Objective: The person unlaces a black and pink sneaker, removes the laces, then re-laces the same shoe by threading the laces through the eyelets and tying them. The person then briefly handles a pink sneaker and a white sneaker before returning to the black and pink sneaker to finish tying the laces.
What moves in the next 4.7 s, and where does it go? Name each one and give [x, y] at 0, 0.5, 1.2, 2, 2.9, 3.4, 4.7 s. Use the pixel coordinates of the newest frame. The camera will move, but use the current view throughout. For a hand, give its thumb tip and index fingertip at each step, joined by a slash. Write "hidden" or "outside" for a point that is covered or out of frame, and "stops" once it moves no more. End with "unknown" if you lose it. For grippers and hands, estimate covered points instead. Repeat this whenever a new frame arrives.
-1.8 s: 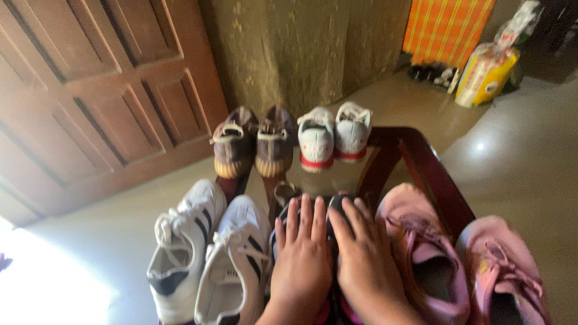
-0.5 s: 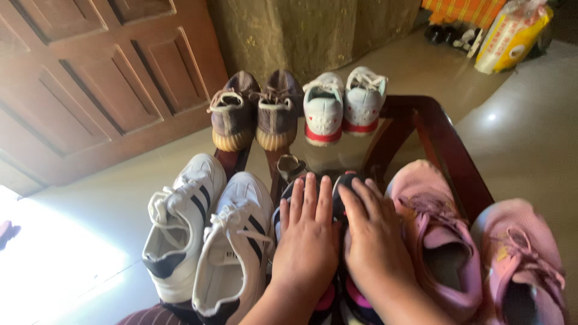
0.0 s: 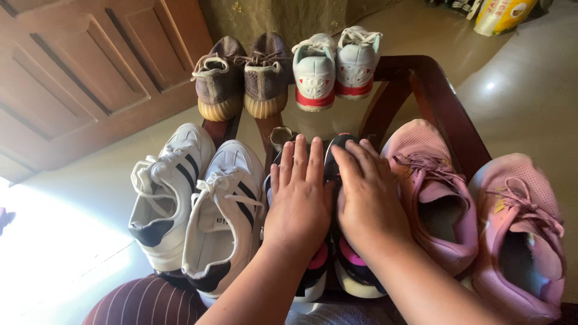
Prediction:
black shoelace: hidden hidden [318, 164] [313, 176] [306, 175] [303, 172] [300, 163]
left hand: [330, 183]/[312, 138] [330, 195]/[315, 153] [312, 169]/[317, 161] [318, 198]/[308, 167] [290, 179]/[291, 161] [294, 195]/[293, 176] [292, 191]/[290, 153]
right hand: [345, 184]/[338, 146] [353, 184]/[341, 166] [317, 204]/[322, 183] [310, 190]/[308, 183] [305, 190]/[308, 181] [304, 188]/[300, 174] [319, 182]/[312, 146]

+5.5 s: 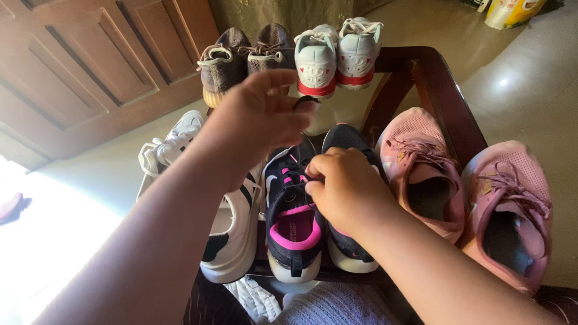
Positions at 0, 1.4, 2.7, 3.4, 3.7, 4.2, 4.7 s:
black and pink sneaker: [293, 204] [293, 204] [300, 138] [315, 113] [315, 107] [302, 118] [296, 111]
black shoelace: [300, 167] [256, 175] hidden [300, 114] [297, 114] [310, 131] [312, 120]
left hand: [303, 121]/[297, 83] [163, 147]/[157, 133] [279, 121]/[286, 89] [286, 123]/[282, 122] [274, 109]/[281, 105] [287, 122]/[297, 117] [296, 125]/[298, 112]
right hand: [311, 188]/[313, 178] [381, 123]/[392, 99] [318, 143]/[316, 135] [310, 149]/[308, 119] [305, 148]/[306, 120] [319, 144]/[308, 150] [332, 127]/[324, 132]

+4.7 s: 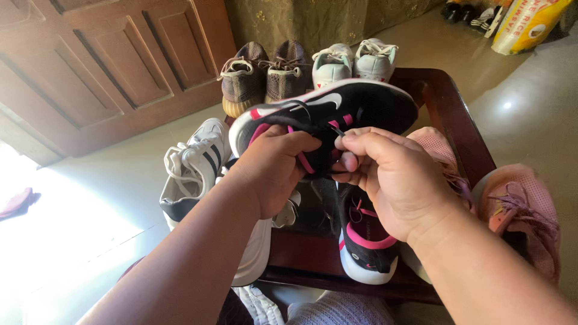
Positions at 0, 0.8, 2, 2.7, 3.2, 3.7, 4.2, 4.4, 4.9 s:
black and pink sneaker: [321, 122] [307, 126] [323, 51] [330, 29] [325, 75] [313, 99] [309, 111] [305, 137] [318, 129]
black shoelace: [334, 131] [319, 131] [332, 58] [344, 32] [356, 39] [355, 47] [318, 115] [313, 144] [314, 107]
left hand: [317, 135]/[318, 122] [296, 142]/[297, 130] [317, 58]/[319, 57] [319, 38]/[321, 35] [313, 73]/[316, 73] [309, 106]/[316, 98] [299, 104]/[306, 105] [295, 133]/[297, 129] [316, 132]/[319, 129]
right hand: [352, 139]/[345, 143] [334, 139]/[321, 138] [344, 70]/[331, 75] [363, 53]/[341, 57] [352, 70]/[340, 31] [388, 37]/[386, 7] [321, 144]/[322, 117] [322, 159]/[329, 162] [323, 105]/[318, 114]

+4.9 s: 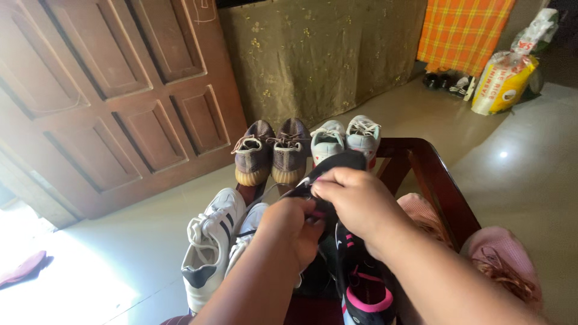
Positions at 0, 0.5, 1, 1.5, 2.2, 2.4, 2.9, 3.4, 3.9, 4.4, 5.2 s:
black and pink sneaker: [314, 199] [317, 226] [313, 257] [312, 269] [313, 264] [314, 265] [316, 267] [316, 268] [313, 268] [312, 269] [311, 264]
black shoelace: [309, 185] [320, 208] [313, 211] [307, 220] [313, 218] [315, 228] [322, 229] [317, 230] [316, 238] [314, 244] [316, 243]
left hand: [314, 199]/[315, 196] [315, 223]/[315, 219] [312, 235]/[311, 212] [323, 265]/[320, 245] [311, 259]/[309, 239] [306, 245]/[306, 227] [297, 236]/[297, 224] [317, 261]/[308, 243] [306, 251]/[305, 241] [312, 264]/[309, 246] [300, 257]/[308, 244]
right hand: [316, 184]/[313, 190] [326, 200]/[321, 210] [311, 215]/[304, 221] [304, 224]/[304, 229] [313, 229]/[303, 207] [310, 246]/[306, 233] [328, 243]/[329, 236] [315, 204]/[311, 210] [314, 255]/[313, 237] [318, 246]/[322, 239] [326, 255]/[325, 239]

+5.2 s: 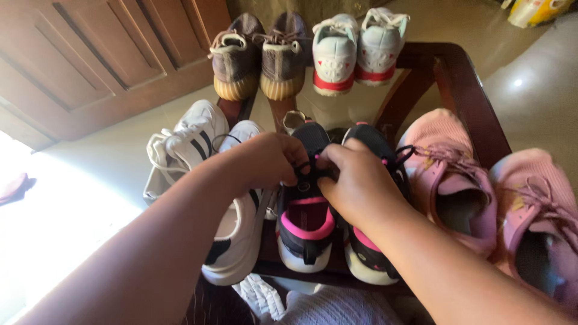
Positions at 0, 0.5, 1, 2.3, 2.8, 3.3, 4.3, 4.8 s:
black shoelace: [313, 170] [322, 163] [326, 159] [294, 162] [305, 160] [293, 167] [301, 159] [301, 160]
left hand: [294, 186]/[304, 172] [289, 168]/[304, 155] [323, 163]/[321, 156] [281, 178]/[278, 154] [281, 177]/[282, 164] [283, 179]/[290, 165] [284, 169]/[289, 162] [292, 171]/[294, 167]
right hand: [325, 184]/[325, 165] [335, 180]/[338, 163] [335, 177]/[333, 162] [311, 183]/[302, 165] [328, 156]/[333, 139] [303, 165]/[304, 159] [324, 159]/[321, 155] [306, 172]/[299, 140]

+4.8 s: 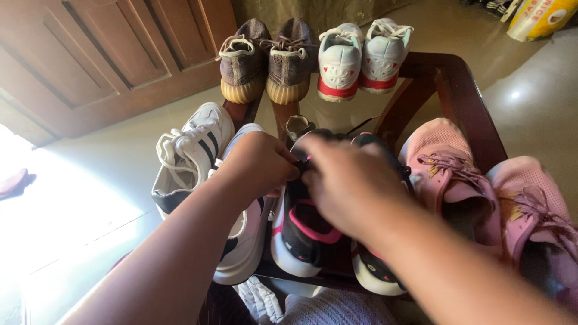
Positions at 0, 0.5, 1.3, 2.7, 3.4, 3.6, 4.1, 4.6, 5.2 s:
black and pink sneaker: [304, 199] [303, 200] [308, 202] [305, 183] [336, 88] [313, 103] [292, 120] [298, 113] [301, 103]
black shoelace: [304, 164] [305, 166] [316, 170] [317, 155] [349, 95] [337, 113] [315, 115] [323, 103] [322, 95]
left hand: [296, 174]/[297, 170] [277, 181]/[281, 177] [299, 165]/[307, 163] [279, 158]/[281, 144] [303, 98]/[304, 95] [298, 104]/[317, 103] [307, 107]/[323, 115] [315, 94]/[330, 101] [307, 95]/[328, 96]
right hand: [310, 176]/[305, 144] [343, 132]/[336, 125] [333, 184]/[325, 167] [336, 163]/[331, 157] [341, 122]/[342, 119] [332, 142]/[329, 137] [318, 135]/[325, 127] [329, 105]/[333, 96] [330, 107]/[337, 95]

